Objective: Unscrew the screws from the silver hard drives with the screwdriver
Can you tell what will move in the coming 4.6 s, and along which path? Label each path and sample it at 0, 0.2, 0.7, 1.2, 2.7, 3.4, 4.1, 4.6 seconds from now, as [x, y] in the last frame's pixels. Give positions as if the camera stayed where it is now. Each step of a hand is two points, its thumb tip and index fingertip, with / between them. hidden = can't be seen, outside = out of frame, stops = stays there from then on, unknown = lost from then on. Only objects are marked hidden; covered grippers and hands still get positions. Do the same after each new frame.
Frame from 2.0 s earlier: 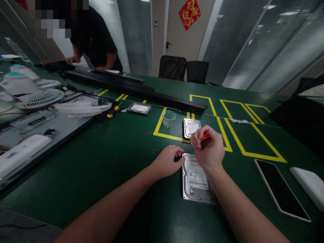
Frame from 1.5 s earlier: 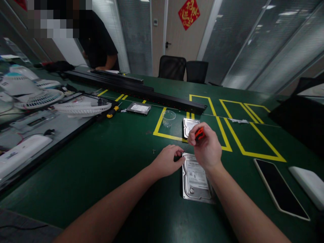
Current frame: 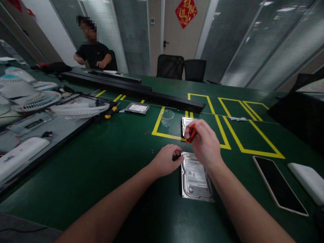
right hand: [196, 123]/[191, 128] [195, 123]/[194, 128] [198, 122]/[193, 126] [193, 125]/[189, 127] [189, 131]/[190, 133] [190, 135]/[189, 138] [190, 137]/[188, 137] [188, 135]/[191, 136]

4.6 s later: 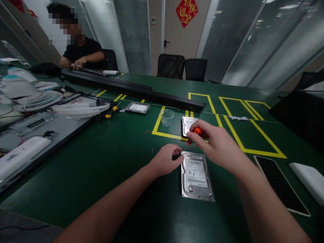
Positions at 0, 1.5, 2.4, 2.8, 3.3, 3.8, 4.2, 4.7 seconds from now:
right hand: [187, 134]/[191, 136] [197, 120]/[190, 133] [195, 122]/[194, 129] [196, 123]/[197, 127] [198, 122]/[196, 126] [199, 120]/[193, 129] [198, 121]/[193, 128] [194, 124]/[195, 129]

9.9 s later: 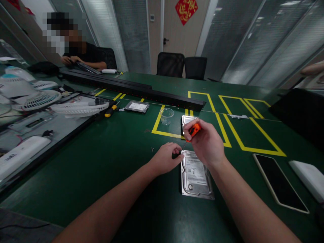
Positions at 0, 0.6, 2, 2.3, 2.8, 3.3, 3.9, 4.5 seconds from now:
red and black screwdriver: [193, 132] [194, 133] [259, 166] [252, 164] [237, 158] [233, 155] stops
left hand: [182, 156]/[182, 152] [183, 156]/[182, 152] [155, 147]/[153, 150] [153, 146]/[153, 150] [193, 149]/[193, 152] [203, 153]/[203, 155] [202, 152]/[204, 155] [201, 151]/[203, 155]
right hand: [197, 120]/[190, 129] [196, 121]/[189, 131] [245, 159]/[239, 163] [240, 159]/[236, 164] [227, 153]/[227, 161] [223, 150]/[225, 159] stops

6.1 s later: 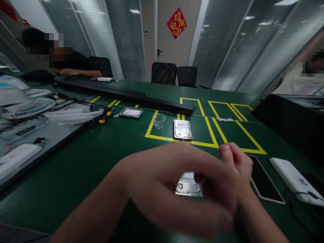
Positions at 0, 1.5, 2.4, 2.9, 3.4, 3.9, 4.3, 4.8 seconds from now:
red and black screwdriver: hidden [210, 140] [207, 138] [208, 138] [208, 138] [204, 139] [203, 138] [207, 138]
left hand: [213, 183]/[207, 193] [179, 163]/[175, 155] stops
right hand: [224, 146]/[219, 155] [211, 127]/[208, 138] [213, 128]/[205, 135] [214, 128]/[205, 135] [215, 127]/[205, 135] [209, 128]/[205, 134] [207, 128]/[207, 132] [212, 126]/[208, 131]

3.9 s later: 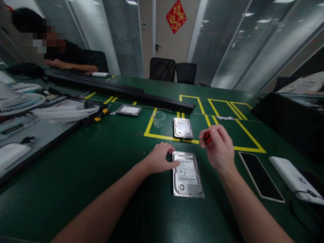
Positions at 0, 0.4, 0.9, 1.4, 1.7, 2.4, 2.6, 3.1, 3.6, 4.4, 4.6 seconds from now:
right hand: [213, 128]/[208, 133] [211, 127]/[210, 132] [216, 126]/[211, 130] [219, 125]/[209, 130] [215, 127]/[212, 131] [214, 129]/[214, 133] [220, 128]/[211, 132] [218, 127]/[211, 132] [216, 128]/[212, 133] [217, 127]/[211, 134] [212, 129]/[213, 133]

